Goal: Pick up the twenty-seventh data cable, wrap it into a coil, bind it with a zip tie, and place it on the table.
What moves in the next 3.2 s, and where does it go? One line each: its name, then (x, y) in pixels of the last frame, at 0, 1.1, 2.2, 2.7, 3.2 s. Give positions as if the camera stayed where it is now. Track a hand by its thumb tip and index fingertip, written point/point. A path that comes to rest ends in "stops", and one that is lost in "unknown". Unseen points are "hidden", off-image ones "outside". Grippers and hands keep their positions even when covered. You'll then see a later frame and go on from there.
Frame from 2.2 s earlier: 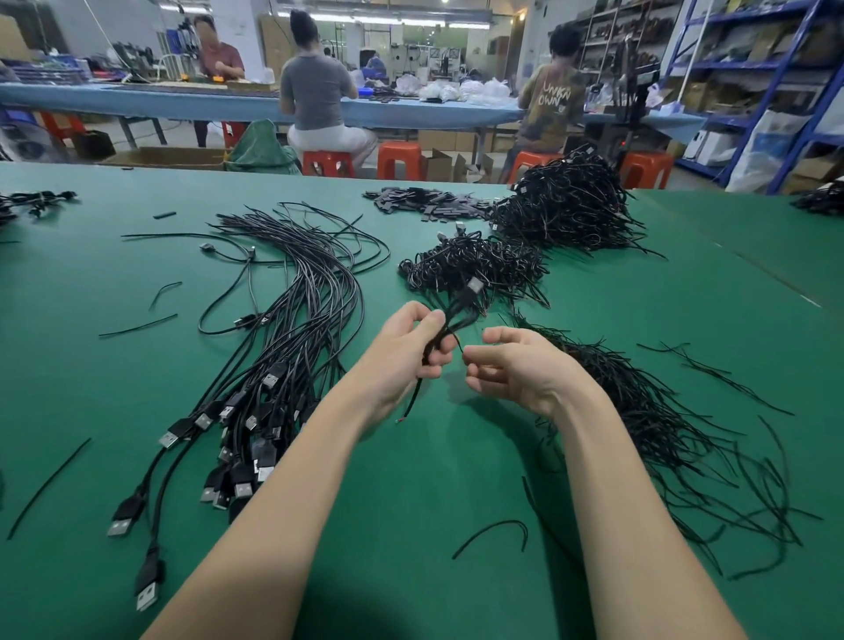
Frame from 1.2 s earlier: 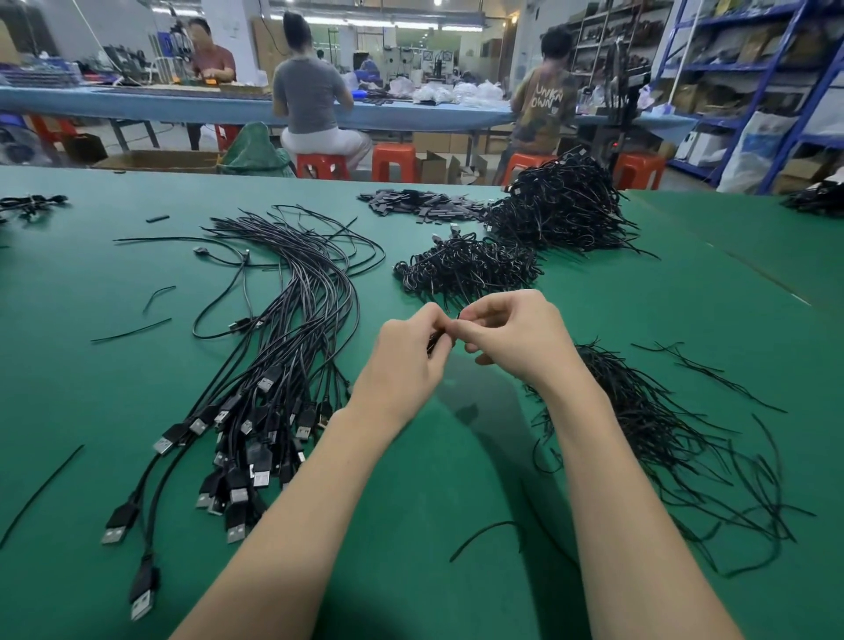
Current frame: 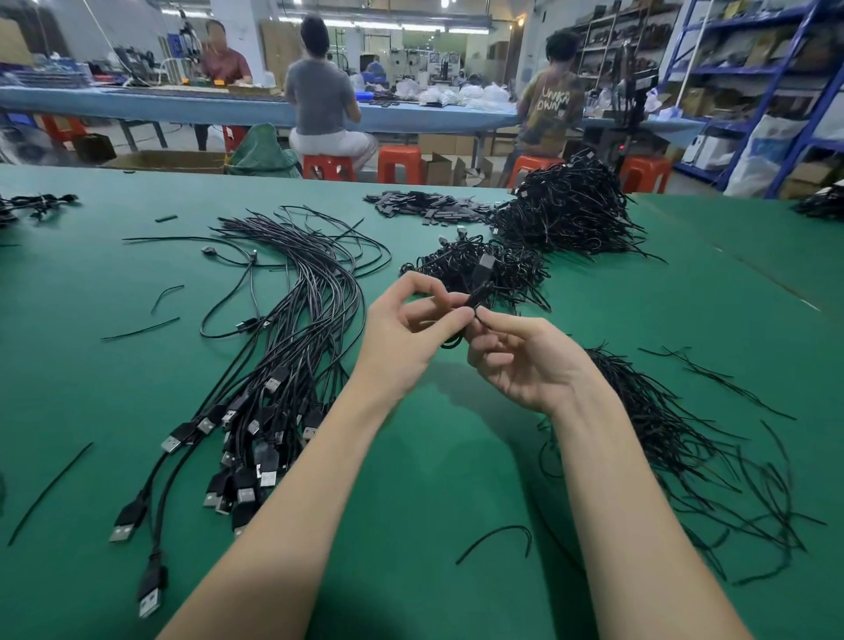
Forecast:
black USB data cable: (466, 306) (436, 314) (433, 313) (424, 318) (431, 325)
black twist tie: (473, 310) (452, 300) (448, 308) (442, 313) (448, 320)
left hand: (467, 316)/(446, 303) (441, 299)/(421, 297) (443, 306)/(421, 301) (430, 306)/(410, 305) (440, 318)/(419, 315)
right hand: (470, 315)/(472, 320) (456, 308)/(462, 294) (448, 316)/(449, 324) (443, 321)/(451, 310) (451, 326)/(449, 327)

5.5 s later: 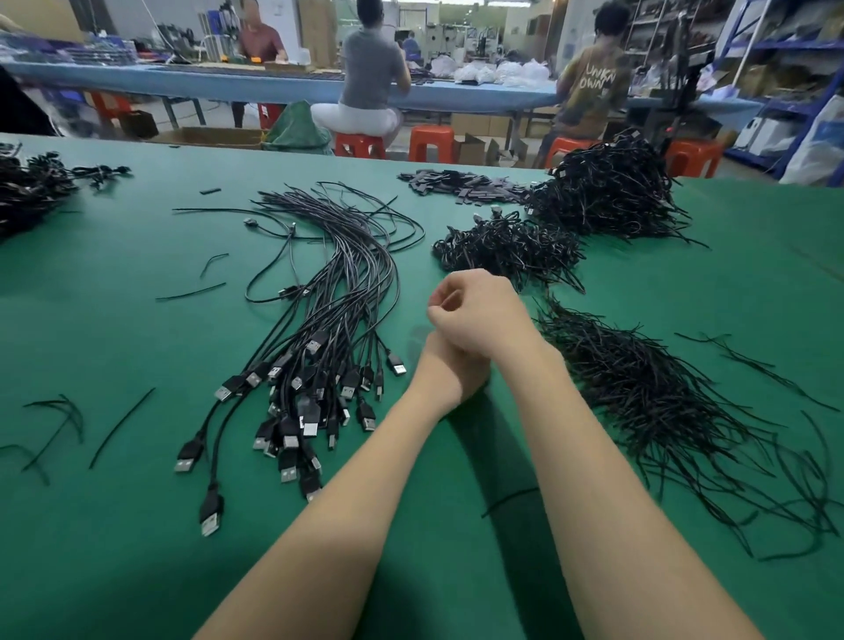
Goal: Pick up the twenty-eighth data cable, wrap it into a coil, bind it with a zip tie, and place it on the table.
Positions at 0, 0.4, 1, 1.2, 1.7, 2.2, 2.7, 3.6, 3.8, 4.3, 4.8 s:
black USB data cable: (382, 310) (382, 303) (461, 271) (486, 352) (499, 354) (480, 375) (482, 324) (463, 325) (439, 298) (453, 332) (444, 319)
right hand: (433, 308)/(426, 308) (382, 336)/(373, 325) (462, 256)/(457, 254) (494, 278)/(488, 290) (478, 338)/(468, 348) (500, 389)/(499, 406) (520, 288)/(501, 285) (487, 296)/(489, 282) (469, 337)/(460, 335) (479, 327)/(492, 305) (489, 286)/(471, 294)

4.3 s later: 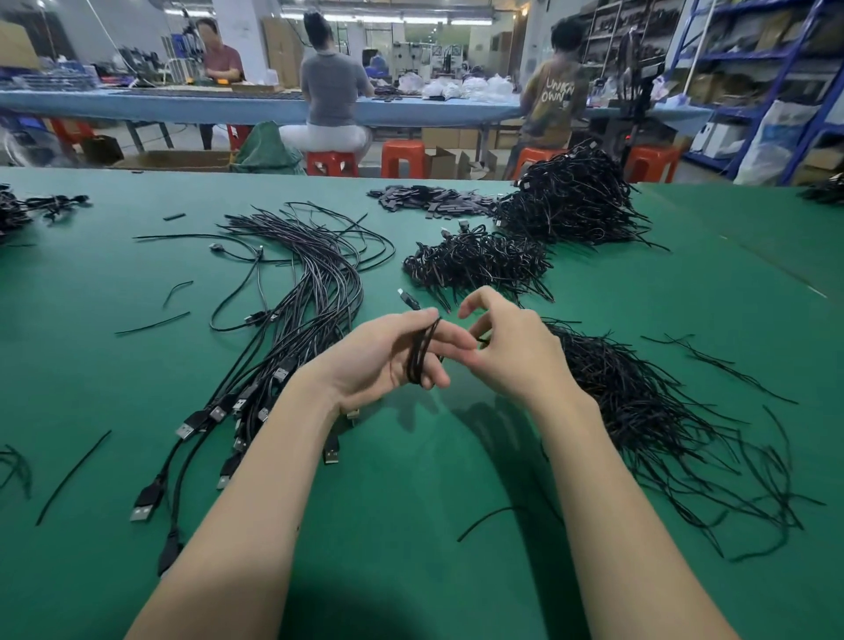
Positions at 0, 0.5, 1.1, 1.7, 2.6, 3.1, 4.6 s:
black USB data cable: (421, 351) (412, 339) (418, 327) (433, 336) (445, 316) (475, 316) (448, 318)
left hand: (437, 312)/(474, 348) (411, 307)/(450, 329) (415, 284)/(447, 306) (430, 288)/(422, 323) (442, 314)/(449, 323) (473, 316)/(471, 316) (440, 306)/(434, 321)
right hand: (448, 344)/(461, 320) (455, 302)/(438, 311) (425, 334)/(425, 354) (448, 311)/(445, 304) (464, 303)/(451, 300) (472, 294)/(473, 304) (451, 309)/(444, 309)

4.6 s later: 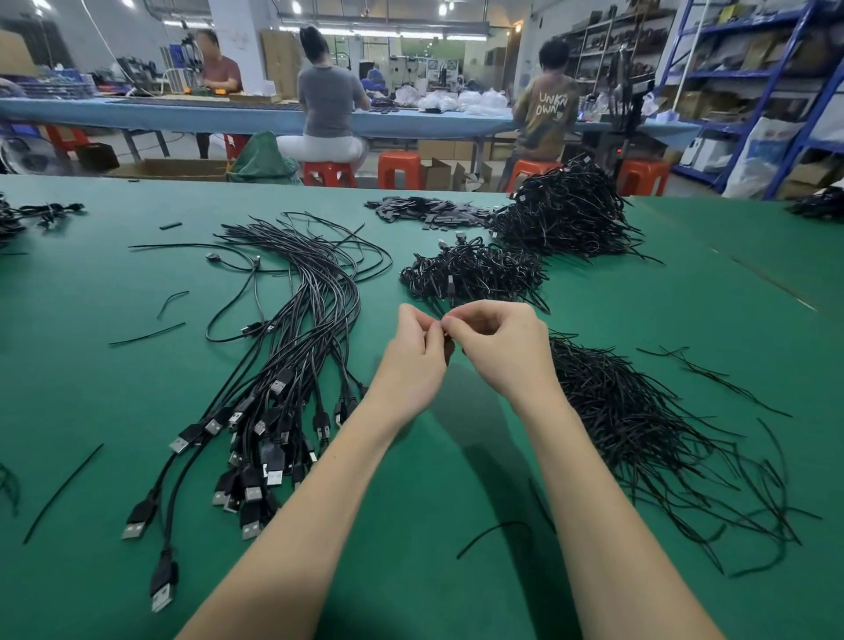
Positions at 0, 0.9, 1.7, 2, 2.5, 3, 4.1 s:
black USB data cable: (447, 330) (440, 336) (485, 390) (474, 359) (450, 345) (454, 338) (430, 321)
black twist tie: hidden hidden (484, 365) (479, 344) (467, 334) (463, 328) (444, 311)
left hand: (438, 319)/(433, 333) (428, 318)/(426, 334) (484, 380)/(466, 386) (475, 359)/(468, 358) (467, 342)/(462, 333) (463, 340)/(463, 328) (435, 311)/(425, 299)
right hand: (450, 321)/(442, 322) (456, 328)/(457, 315) (484, 375)/(484, 343) (481, 331)/(495, 318) (474, 337)/(475, 334) (471, 329)/(469, 330) (460, 323)/(455, 294)

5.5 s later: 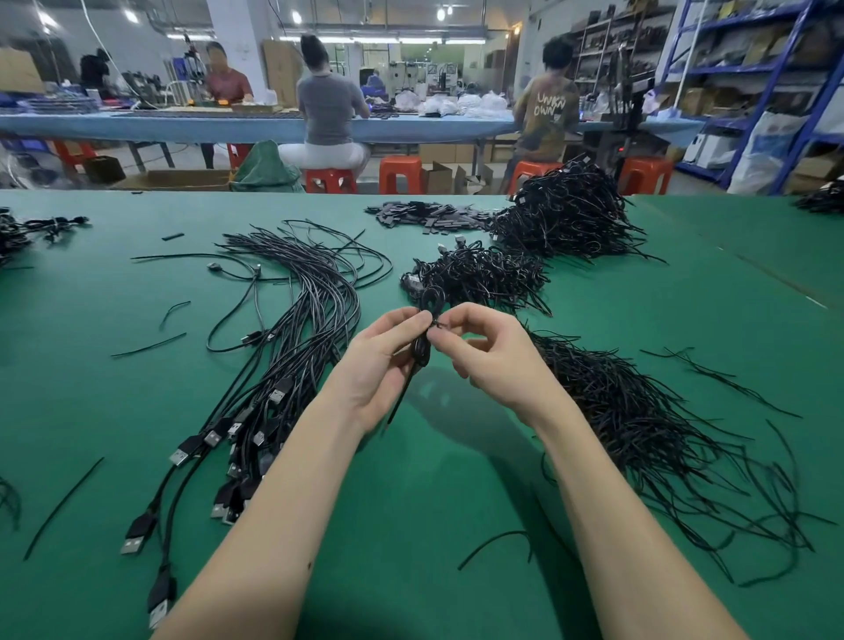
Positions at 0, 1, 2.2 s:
black USB data cable: (422, 337) (426, 341) (407, 327)
right hand: (433, 332)/(439, 337) (446, 332)/(450, 327) (452, 340)/(445, 378)

